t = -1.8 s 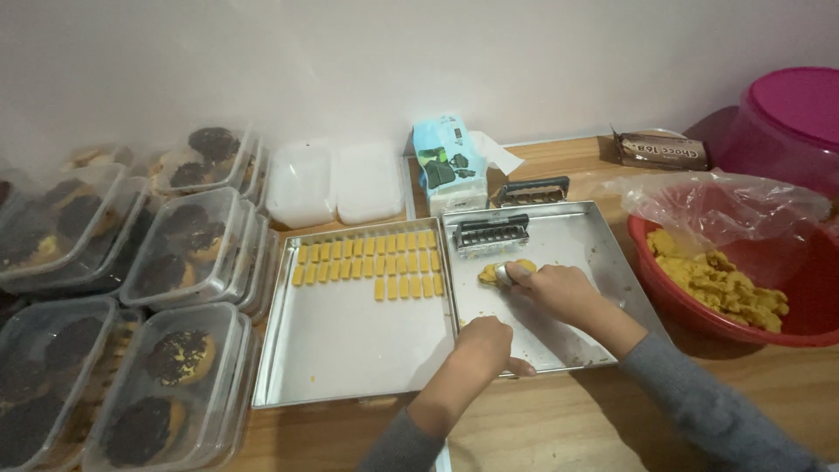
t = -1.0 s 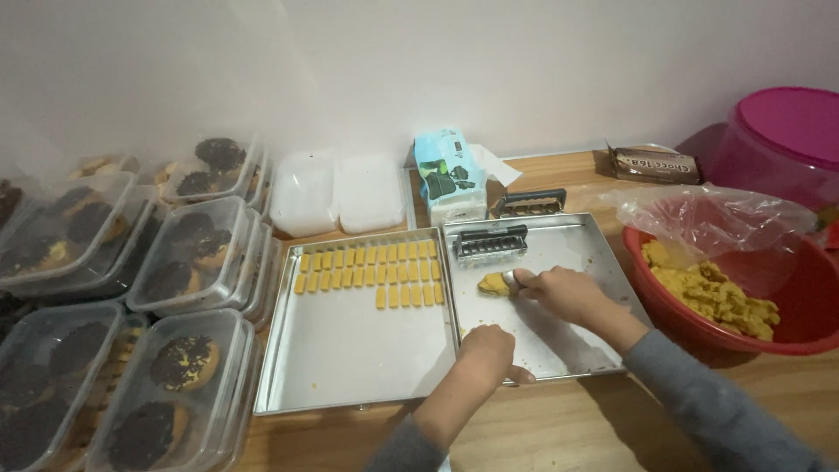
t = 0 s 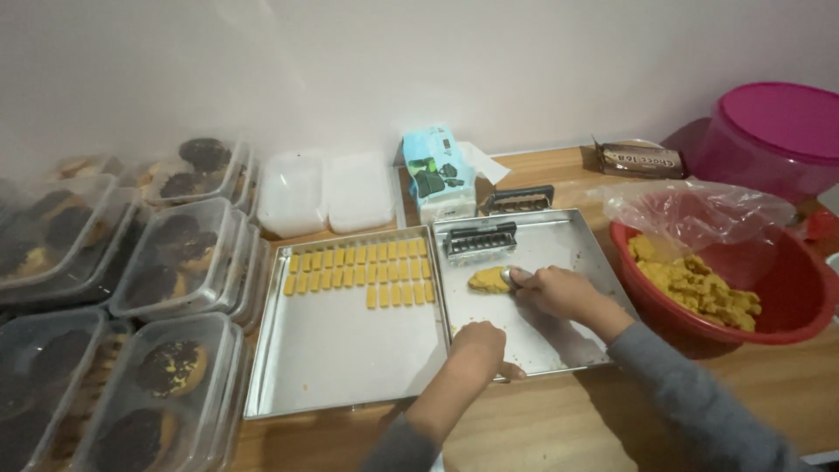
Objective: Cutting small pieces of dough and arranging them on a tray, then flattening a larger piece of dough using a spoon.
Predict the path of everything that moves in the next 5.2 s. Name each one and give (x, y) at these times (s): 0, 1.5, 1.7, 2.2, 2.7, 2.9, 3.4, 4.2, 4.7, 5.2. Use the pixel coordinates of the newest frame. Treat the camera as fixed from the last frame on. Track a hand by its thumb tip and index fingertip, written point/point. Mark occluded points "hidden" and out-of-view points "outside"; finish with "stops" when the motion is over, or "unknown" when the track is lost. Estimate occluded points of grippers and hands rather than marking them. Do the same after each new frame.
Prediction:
metal spoon: (510, 277) (499, 276) (500, 272) (508, 284) (519, 273) (518, 276) (510, 276) (510, 273) (490, 275) (488, 279)
left hand: (521, 376)/(493, 360) (511, 373)/(493, 358) (518, 376)/(494, 359) (522, 377)/(494, 360) (520, 376)/(494, 360) (518, 375)/(494, 358) (515, 372)/(493, 355) (518, 378)/(495, 360) (509, 365)/(497, 352) (498, 359)/(496, 356)
right hand: (521, 295)/(518, 286) (500, 291)/(502, 280) (501, 284)/(505, 282) (516, 305)/(514, 294) (526, 286)/(524, 281) (529, 288)/(521, 277) (520, 293)/(514, 283) (514, 289)/(515, 279) (501, 289)/(496, 283) (493, 293)/(493, 286)

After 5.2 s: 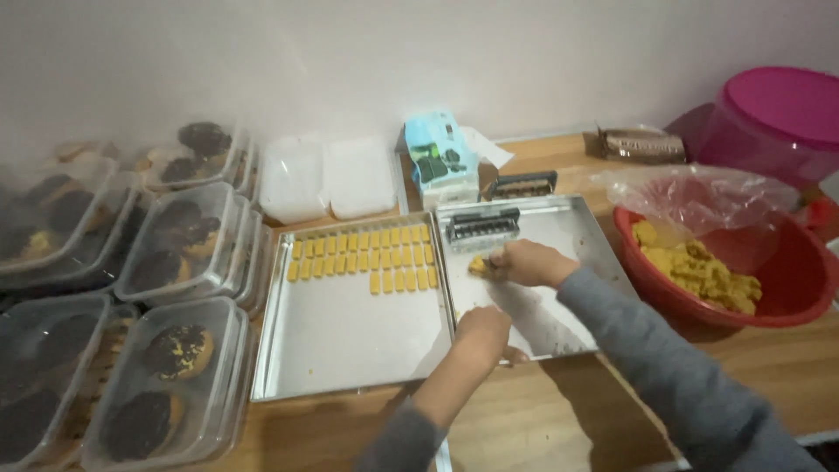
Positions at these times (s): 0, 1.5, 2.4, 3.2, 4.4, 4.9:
metal spoon: (490, 264) (490, 262) (504, 255) (512, 251) (510, 264) (505, 265)
left hand: (501, 341)/(498, 338) (514, 349)/(498, 337) (516, 356)/(495, 342) (523, 357)/(498, 339) (514, 354)/(497, 340) (506, 344)/(497, 339)
right hand: (495, 277)/(495, 270) (497, 277)/(489, 270) (510, 269)/(502, 262) (518, 261)/(512, 255) (520, 270)/(513, 264) (513, 283)/(506, 279)

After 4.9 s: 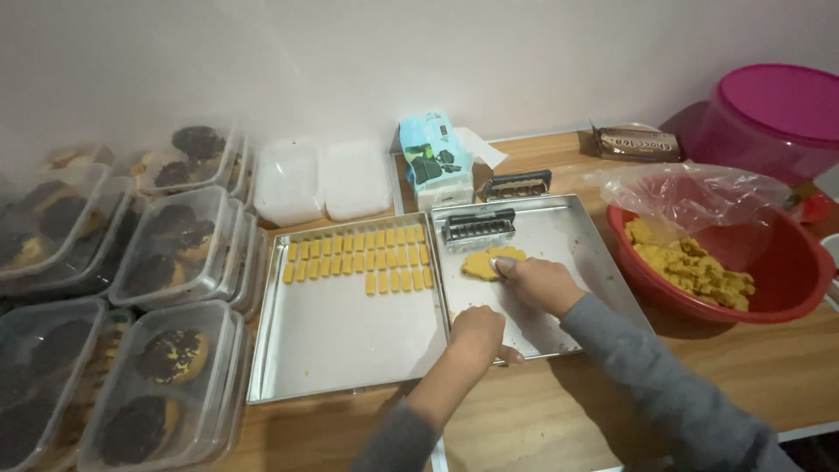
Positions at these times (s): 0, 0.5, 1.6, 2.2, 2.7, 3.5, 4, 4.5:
metal spoon: (498, 265) (474, 262) (467, 261) (474, 269) (483, 254) (495, 256) (508, 256) (494, 254)
left hand: (500, 344)/(491, 339) (506, 348)/(492, 340) (502, 344)/(494, 339) (502, 353)/(492, 343) (513, 356)/(493, 343) (497, 345)/(493, 338) (517, 356)/(494, 338) (519, 355)/(493, 339)
right hand: (507, 282)/(500, 279) (486, 279)/(477, 271) (472, 267)/(466, 261) (484, 275)/(479, 274) (489, 270)/(482, 263) (501, 267)/(496, 259) (517, 267)/(513, 261) (504, 260)/(498, 258)

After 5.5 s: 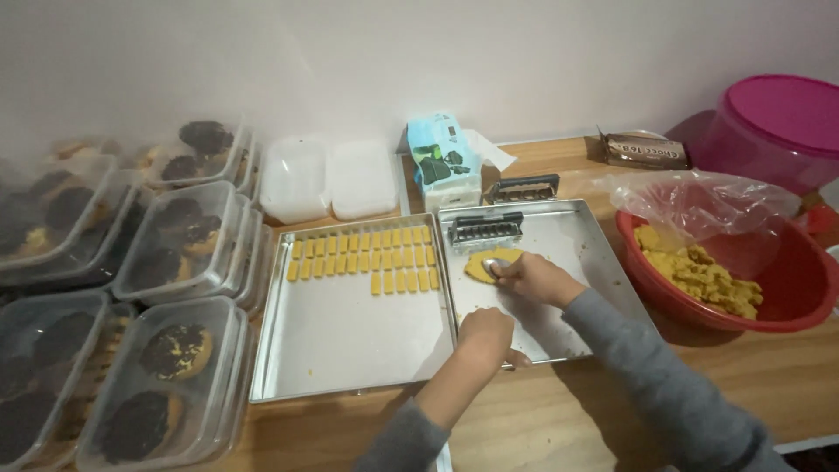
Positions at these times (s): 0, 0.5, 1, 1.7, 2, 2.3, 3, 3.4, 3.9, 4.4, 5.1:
metal spoon: (493, 267) (504, 266) (514, 259) (501, 260) (506, 255) (494, 262) (489, 266) (486, 260) (478, 263) (492, 260) (486, 258)
left hand: (506, 347)/(499, 341) (524, 364)/(497, 340) (517, 360)/(497, 342) (517, 361)/(498, 344) (523, 361)/(498, 344) (522, 361)/(498, 345) (511, 354)/(498, 339) (507, 351)/(500, 342) (501, 341)/(500, 341) (503, 350)/(498, 344) (511, 354)/(495, 342)
right hand: (501, 282)/(492, 273) (514, 280)/(507, 272) (525, 275)/(517, 268) (510, 277)/(504, 270) (518, 263)/(510, 261) (505, 275)/(498, 269) (501, 281)/(488, 270) (496, 277)/(486, 268) (485, 279)/(475, 268) (504, 275)/(495, 267) (496, 270)/(484, 262)

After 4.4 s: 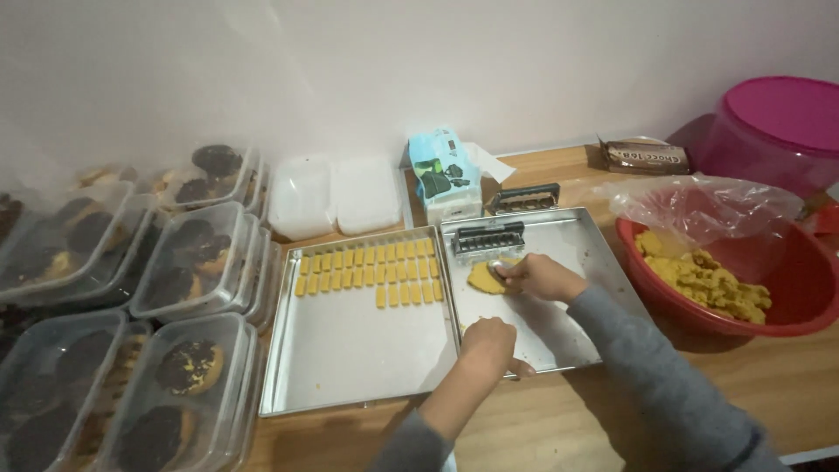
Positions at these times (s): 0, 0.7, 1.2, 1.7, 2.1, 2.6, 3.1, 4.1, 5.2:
metal spoon: (496, 270) (490, 268) (514, 265) (521, 257) (515, 277) (503, 276) (501, 277) (512, 276) (504, 268)
left hand: (507, 359)/(503, 353) (517, 364)/(501, 351) (528, 375)/(503, 355) (525, 369)/(502, 353) (531, 373)/(501, 355) (517, 365)/(502, 349) (520, 368)/(503, 352) (525, 374)/(502, 354) (520, 366)/(501, 348)
right hand: (507, 285)/(499, 277) (500, 280)/(489, 272) (524, 277)/(519, 270) (534, 269)/(527, 266) (527, 291)/(518, 284) (515, 292)/(504, 285) (513, 291)/(501, 283) (522, 292)/(514, 284) (513, 281)/(507, 274)

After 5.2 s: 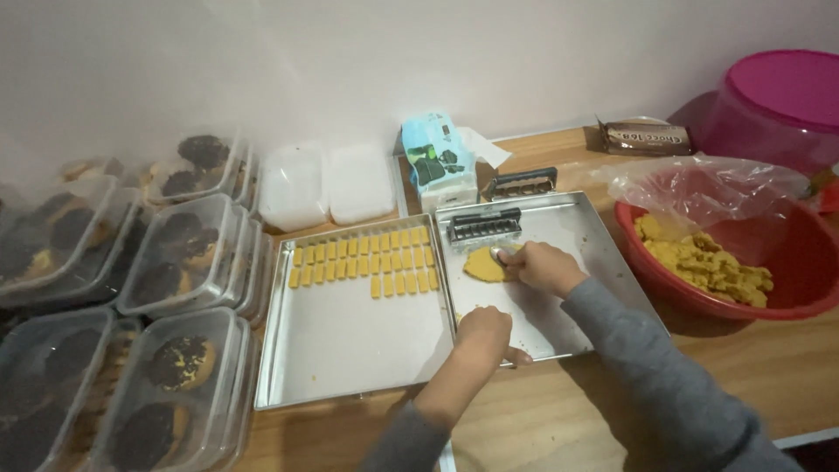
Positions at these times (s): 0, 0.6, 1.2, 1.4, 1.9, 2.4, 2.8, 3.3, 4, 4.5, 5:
metal spoon: (498, 256) (492, 262) (496, 254) (496, 253) (490, 252) (508, 255) (518, 246) (520, 245) (521, 252) (517, 256) (554, 231)
left hand: (515, 354)/(496, 336) (509, 353)/(498, 340) (523, 364)/(495, 342) (519, 362)/(496, 341) (504, 351)/(498, 339) (499, 344)/(500, 340) (523, 358)/(498, 340) (525, 358)/(497, 339) (526, 361)/(497, 341) (527, 362)/(496, 342) (521, 357)/(497, 340)
right hand: (508, 268)/(502, 261) (501, 276)/(494, 269) (506, 269)/(498, 261) (503, 267)/(497, 260) (499, 265)/(491, 260) (518, 269)/(511, 260) (530, 257)/(521, 249) (533, 254)/(527, 249) (531, 265)/(523, 258) (533, 265)/(524, 257) (563, 245)/(553, 231)

